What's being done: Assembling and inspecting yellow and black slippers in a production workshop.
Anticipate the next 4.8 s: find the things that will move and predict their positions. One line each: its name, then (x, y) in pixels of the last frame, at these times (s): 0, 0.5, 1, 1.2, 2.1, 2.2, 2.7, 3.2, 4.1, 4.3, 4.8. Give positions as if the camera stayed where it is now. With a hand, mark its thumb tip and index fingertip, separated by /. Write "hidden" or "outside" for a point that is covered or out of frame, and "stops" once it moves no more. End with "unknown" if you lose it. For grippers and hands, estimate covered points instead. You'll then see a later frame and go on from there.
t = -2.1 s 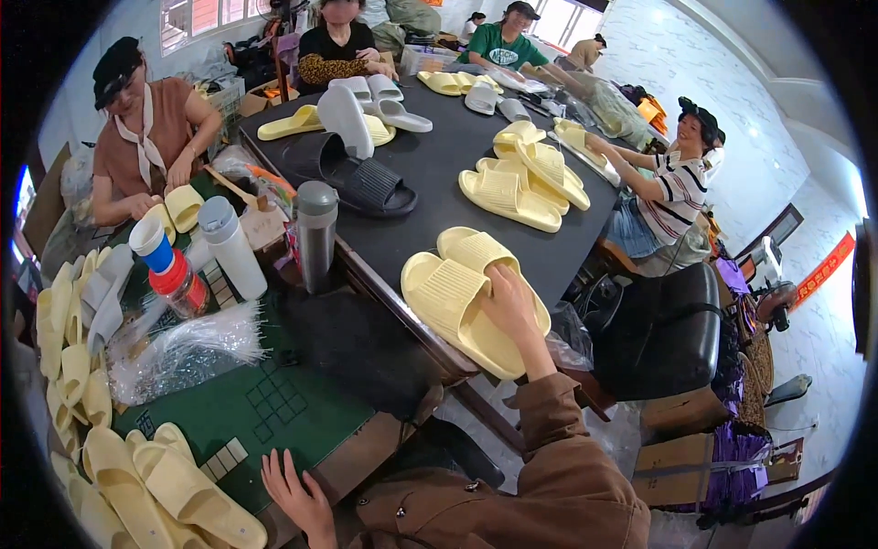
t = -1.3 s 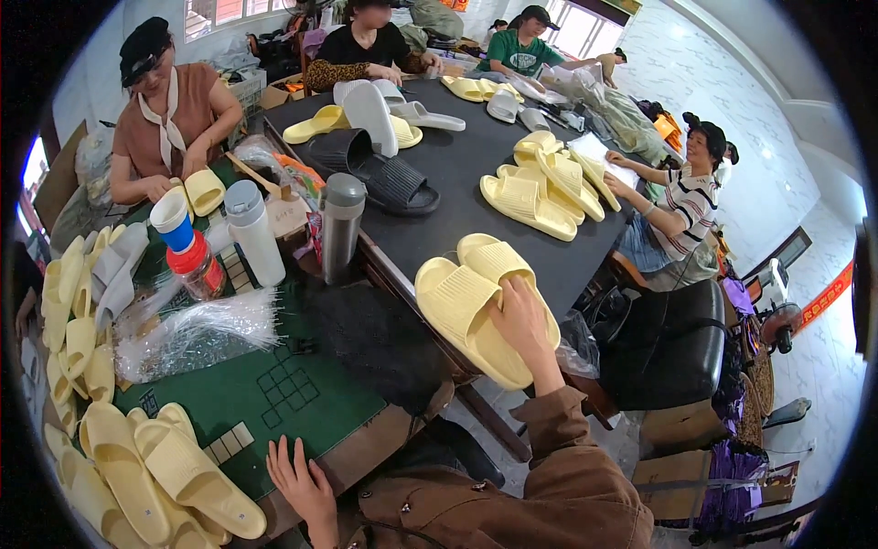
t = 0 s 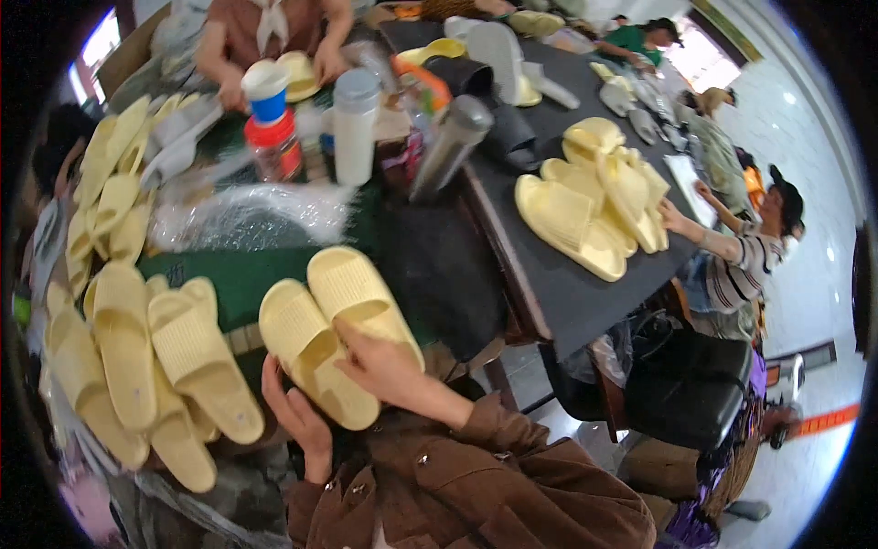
pair of yellow slippers: (339, 336) (338, 338) (335, 348) (334, 352) (336, 359) (332, 357) (337, 356) stops
left hand: (289, 389)/(269, 362) (302, 386)/(279, 359) (288, 389)/(269, 354) (287, 389)/(270, 356) (287, 392)/(271, 363) (289, 391)/(273, 361) (292, 383)/(282, 350) (344, 233)/(328, 193) (346, 231)/(331, 193) (350, 229)/(345, 191) (344, 225)/(338, 193)
right hand: (341, 357)/(337, 326) (367, 325)/(368, 295) (375, 338)/(372, 299) (376, 346)/(374, 308) (371, 342)/(360, 317) (372, 343)/(360, 316) (389, 331)/(371, 311) (374, 328)/(361, 310) (362, 217)/(368, 213) (362, 220)/(368, 218) (385, 250)/(392, 253)

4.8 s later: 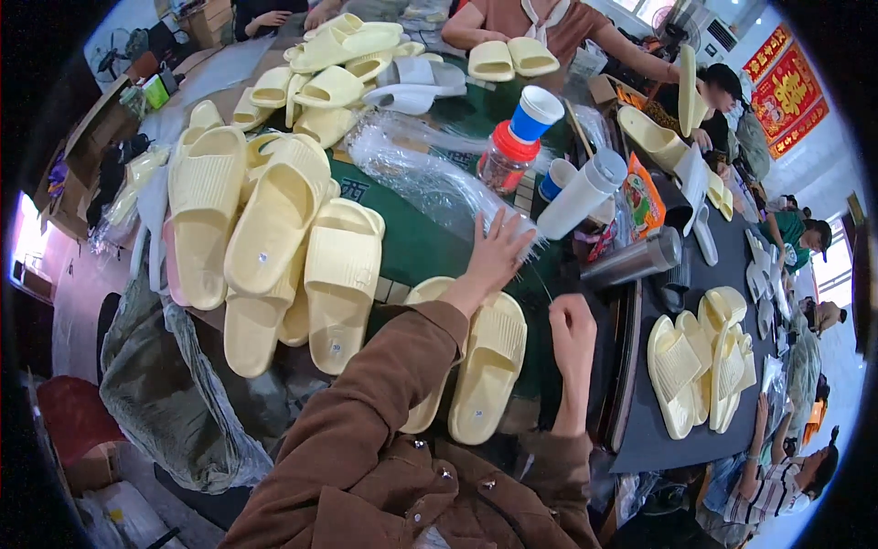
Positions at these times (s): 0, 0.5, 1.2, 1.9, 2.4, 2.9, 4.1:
clear plastic tie: (542, 283) (580, 343) (616, 381) (650, 419) (615, 414) (608, 422) (463, 405)
left hand: (521, 261)/(536, 233) (522, 264)/(539, 236) (506, 257)/(526, 230) (557, 303)/(573, 288) (532, 440)/(546, 441) (463, 422)/(478, 418) (420, 412)/(434, 399)
right hand: (556, 309)/(559, 315) (621, 412)/(608, 417) (685, 491)/(666, 475) (621, 437)/(658, 402) (614, 425)/(644, 387) (641, 425)/(665, 398) (509, 416)/(508, 398)

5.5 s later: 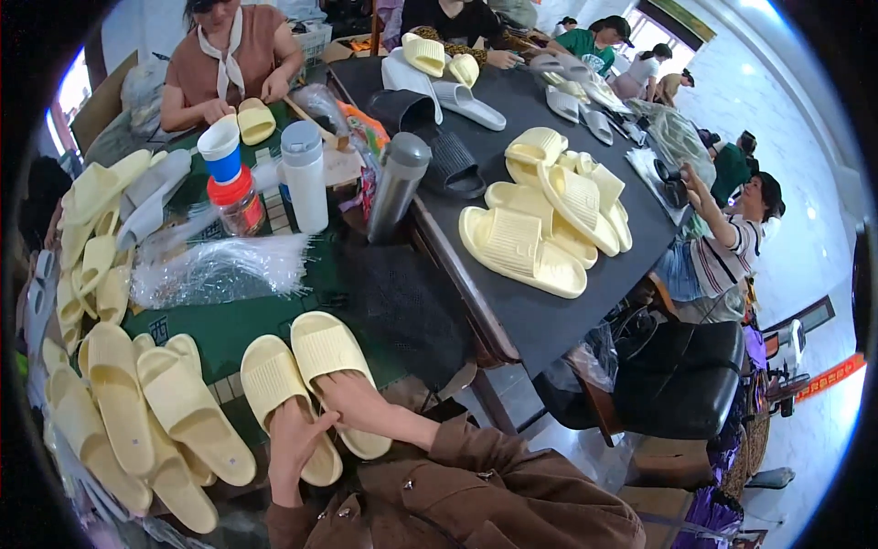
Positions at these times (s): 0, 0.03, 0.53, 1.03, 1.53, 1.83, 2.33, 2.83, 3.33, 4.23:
left hand: (333, 414)/(301, 392) (335, 416)/(301, 390) (339, 423)/(305, 392) (336, 396)/(314, 396) (339, 395)/(314, 387) (332, 385)/(306, 382) (332, 393)/(308, 394) (327, 388)/(302, 394) (325, 391)/(298, 390) (257, 350)/(253, 337)
right hand: (329, 409)/(316, 382) (328, 406)/(316, 381) (325, 398)/(319, 382) (334, 385)/(331, 377) (334, 400)/(326, 381) (318, 350)/(309, 341) (285, 322)/(285, 320) (271, 339)/(273, 341) (270, 348)/(275, 346) (269, 322)/(272, 318)

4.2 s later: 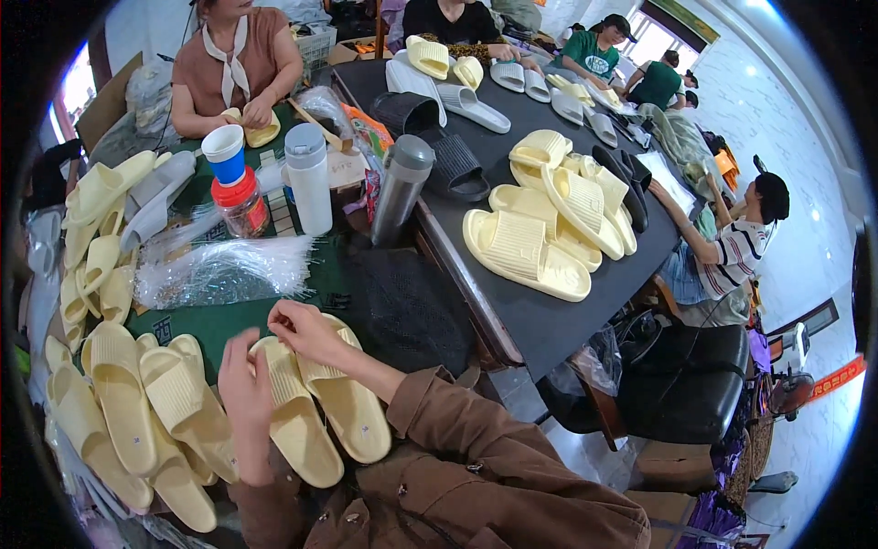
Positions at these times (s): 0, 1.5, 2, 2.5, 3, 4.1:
left hand: (259, 354)/(256, 341) (277, 321)/(274, 317) (283, 322)/(279, 319) (282, 324)/(278, 320) (276, 324)/(274, 320) (281, 325)/(279, 311)
right hand: (272, 325)/(275, 321) (293, 316)/(285, 312) stops

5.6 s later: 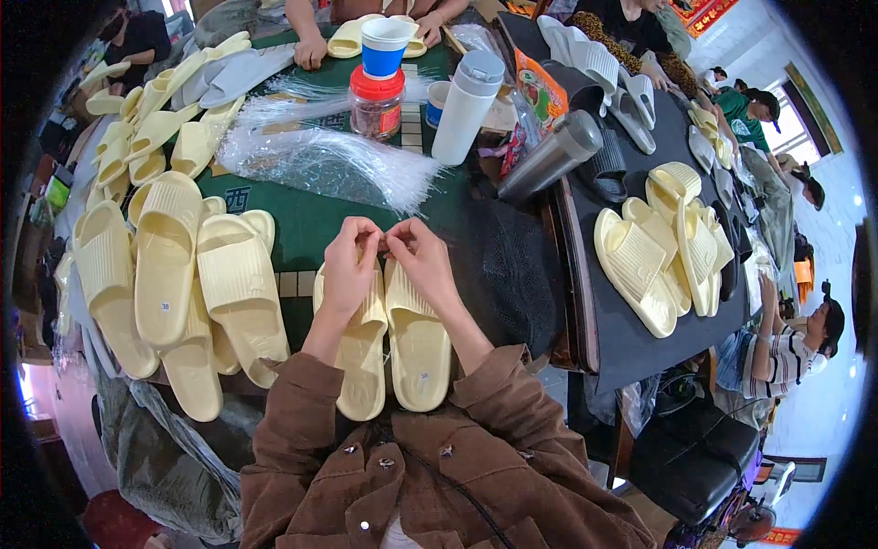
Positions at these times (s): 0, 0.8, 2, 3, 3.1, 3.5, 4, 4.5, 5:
clear plastic tie: (383, 237) (385, 235) (389, 236) (382, 232) (381, 231) (387, 229) (383, 227) (451, 250) (408, 340)
right hand: (391, 238)/(392, 236) (391, 235)/(391, 234) (396, 236)/(394, 232) (386, 233)/(389, 230) (387, 231)/(389, 228) (397, 223)/(398, 218) (390, 227)/(380, 214) (565, 225)/(534, 190) (727, 384)/(713, 350)

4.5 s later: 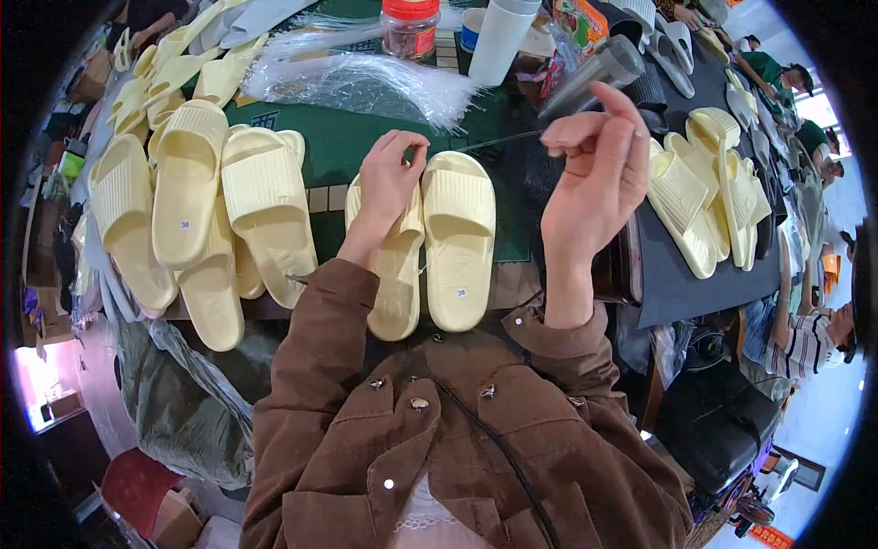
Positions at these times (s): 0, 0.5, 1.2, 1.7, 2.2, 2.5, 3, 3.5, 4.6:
clear plastic tie: (501, 140) (460, 209) (325, 461) (353, 426) hidden hidden hidden hidden hidden
pair of yellow slippers: (686, 205) (686, 205) (686, 205) (686, 205) (686, 205) (686, 205) (686, 205) (682, 199) (677, 247)
left hand: (423, 149)/(423, 142) (418, 146)/(420, 140) (417, 147)/(420, 141) (421, 146)/(423, 141) (429, 145)/(430, 140) (423, 154)/(429, 141) (384, 306)/(390, 273) (410, 290)/(419, 253) (412, 292)/(419, 251)
right hand: (619, 119)/(586, 85) (789, 297)/(776, 251) outside (487, 469)/(452, 496) (591, 315)/(575, 315) (677, 300)/(669, 274) (728, 276)/(723, 260) (691, 197)/(698, 202) (686, 244)/(692, 255)

